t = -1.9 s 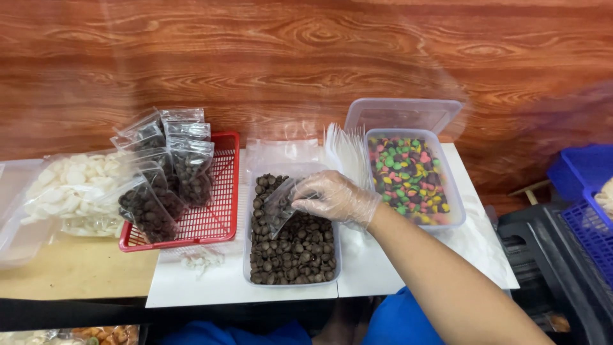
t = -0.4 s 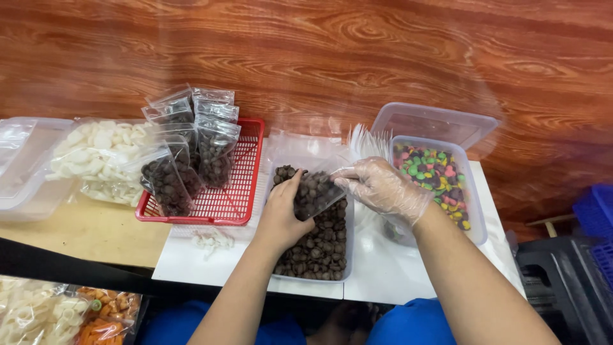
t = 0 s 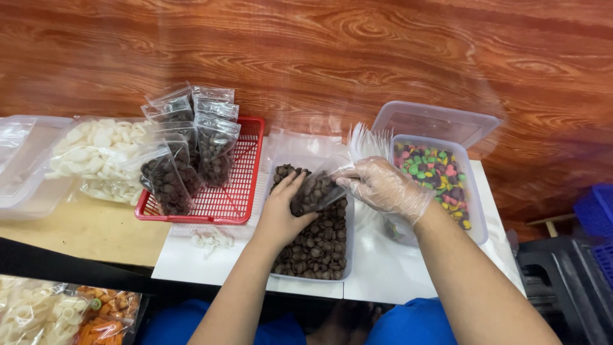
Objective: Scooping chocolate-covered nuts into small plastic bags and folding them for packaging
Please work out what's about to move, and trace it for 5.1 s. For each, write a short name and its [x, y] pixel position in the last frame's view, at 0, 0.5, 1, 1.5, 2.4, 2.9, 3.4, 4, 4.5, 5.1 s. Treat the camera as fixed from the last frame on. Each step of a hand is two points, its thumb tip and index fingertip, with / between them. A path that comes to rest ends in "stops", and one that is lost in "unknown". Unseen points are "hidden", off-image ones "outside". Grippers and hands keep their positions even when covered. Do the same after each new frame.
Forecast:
small clear zip bag of chocolate nuts: [317, 193] [320, 179] [319, 175] [318, 177] [318, 181] [316, 182] [323, 183] [321, 182] [324, 169] [323, 176]
left hand: [314, 217]/[304, 172] [286, 185]/[290, 178] [289, 183]/[292, 176] [294, 186]/[297, 180] [290, 185]/[293, 182] [289, 188]/[290, 185] [300, 191]/[298, 186] [293, 184]/[299, 182] [297, 188]/[303, 189] [304, 192]/[307, 186]
right hand: [339, 182]/[332, 182] [345, 173]/[340, 180] [346, 161]/[355, 176] [347, 160]/[357, 175] [345, 164]/[358, 183] [341, 164]/[334, 161] [332, 147]/[333, 158] [331, 148]/[329, 154] [341, 143]/[342, 151] [337, 149]/[329, 149]

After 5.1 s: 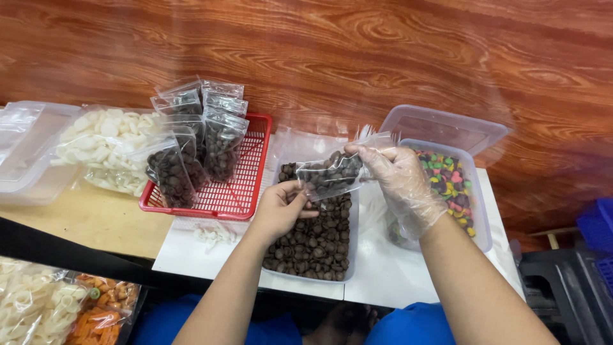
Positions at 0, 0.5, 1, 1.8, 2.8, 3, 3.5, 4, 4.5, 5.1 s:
small clear zip bag of chocolate nuts: [331, 175] [324, 182] [323, 190] [318, 190] [303, 185] [309, 186] [315, 186] [315, 185] [306, 185] [305, 184]
left hand: [310, 192]/[313, 186] [309, 211]/[285, 150] [316, 212]/[312, 170] [320, 217]/[313, 168] [311, 206]/[297, 163] [324, 209]/[306, 162] [332, 211]/[309, 163] [332, 212]/[311, 163] [324, 196]/[306, 167] [325, 197]/[303, 164]
right hand: [348, 149]/[340, 149] [349, 160]/[344, 157] [335, 178]/[357, 193] [335, 193]/[333, 193] [325, 234]/[326, 226] [326, 222]/[325, 220] [347, 172]/[344, 161] [339, 177]/[327, 158] [329, 197]/[322, 185] [329, 222]/[320, 214]

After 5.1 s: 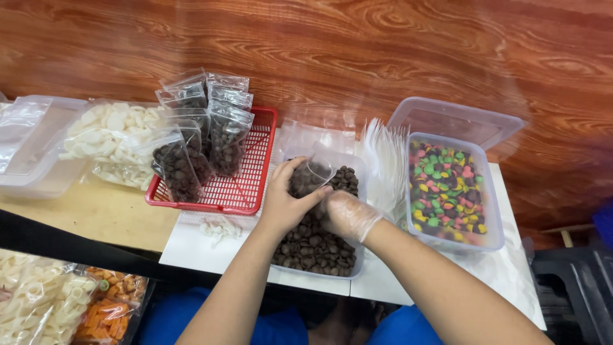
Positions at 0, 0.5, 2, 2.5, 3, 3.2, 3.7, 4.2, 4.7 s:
small clear zip bag of chocolate nuts: [309, 178] [318, 180] [312, 179] [315, 182] [326, 186] [326, 186] [324, 174] [308, 160] [315, 161]
left hand: [330, 192]/[308, 159] [334, 201]/[314, 161] [333, 197]/[311, 160] [336, 200]/[314, 162] [340, 207]/[322, 166] [340, 210]/[325, 167] [336, 204]/[327, 156] [326, 186]/[320, 141] [324, 186]/[325, 143]
right hand: [334, 218]/[325, 209] [351, 164]/[353, 152] [334, 232]/[322, 213] [337, 215]/[338, 202] [360, 169]/[362, 143] [350, 186]/[346, 161] [342, 162]/[339, 153] [321, 226]/[309, 210] [321, 230]/[322, 225]

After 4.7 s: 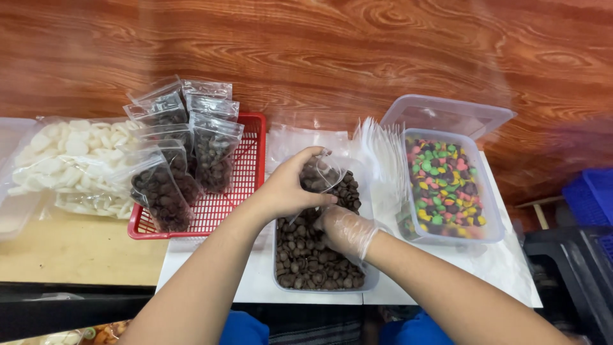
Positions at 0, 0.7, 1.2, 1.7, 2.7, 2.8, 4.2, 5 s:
small clear zip bag of chocolate nuts: [321, 175] [311, 173] [329, 185] [329, 181] [330, 182] [331, 182] [310, 170] [310, 172]
right hand: [324, 238]/[324, 233] [341, 206]/[332, 197] [355, 183]/[352, 165] [349, 175]/[345, 160] [352, 181]/[340, 158] [354, 182]/[341, 158] [341, 185]/[336, 174] [324, 238]/[316, 229]

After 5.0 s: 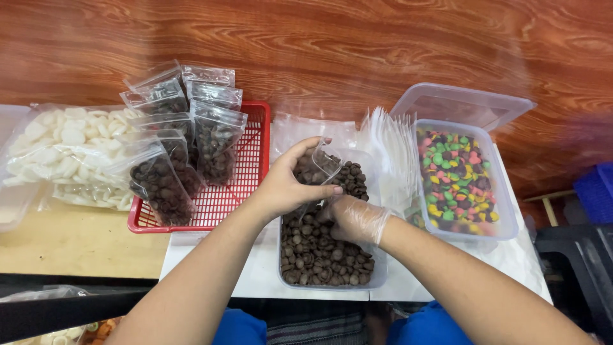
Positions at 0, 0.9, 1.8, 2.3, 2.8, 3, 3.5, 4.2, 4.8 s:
small clear zip bag of chocolate nuts: [317, 165] [315, 165] [341, 182] [342, 178] [338, 174] [334, 172] [329, 183] [337, 195] [340, 178]
left hand: [334, 192]/[326, 140] [338, 189]/[326, 133] [351, 208]/[351, 150] [352, 205]/[349, 152] [354, 200]/[344, 147] [359, 196]/[343, 143] [337, 173]/[340, 139] [346, 177]/[340, 148] [349, 228]/[337, 149]
right hand: [329, 231]/[321, 223] [341, 212]/[335, 203] [363, 183]/[354, 168] [366, 184]/[351, 165] [359, 166]/[346, 156] [365, 167]/[345, 160] [351, 164]/[342, 159] [358, 155]/[347, 163] [362, 163]/[355, 164]

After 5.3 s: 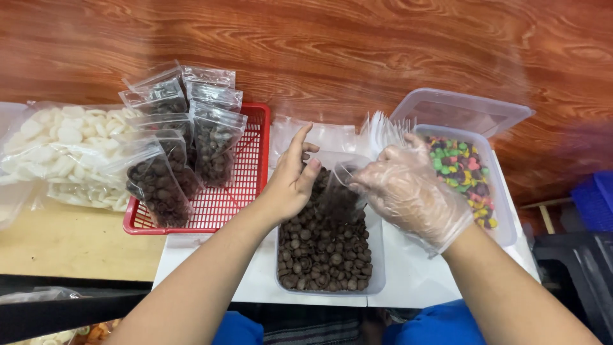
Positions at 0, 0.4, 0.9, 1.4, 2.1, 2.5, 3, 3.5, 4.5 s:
small clear zip bag of chocolate nuts: [343, 191] [345, 187] [341, 183] [344, 178] [343, 196] [341, 191] [340, 195] [352, 198] [343, 201]
left hand: [316, 160]/[309, 126] [313, 161]/[315, 130] [316, 162]/[322, 135] [320, 167]/[326, 141] [320, 167]/[328, 142] [330, 173]/[344, 151] [343, 186]/[343, 152] [341, 166]/[347, 161] [352, 184]/[348, 171]
right hand: [355, 182]/[356, 186] [359, 173]/[358, 176] [367, 167]/[352, 175] [370, 164]/[363, 165] [351, 177]/[350, 181] [348, 177]/[344, 183] [343, 182]/[350, 191] [358, 175]/[366, 152] [358, 182]/[362, 171]

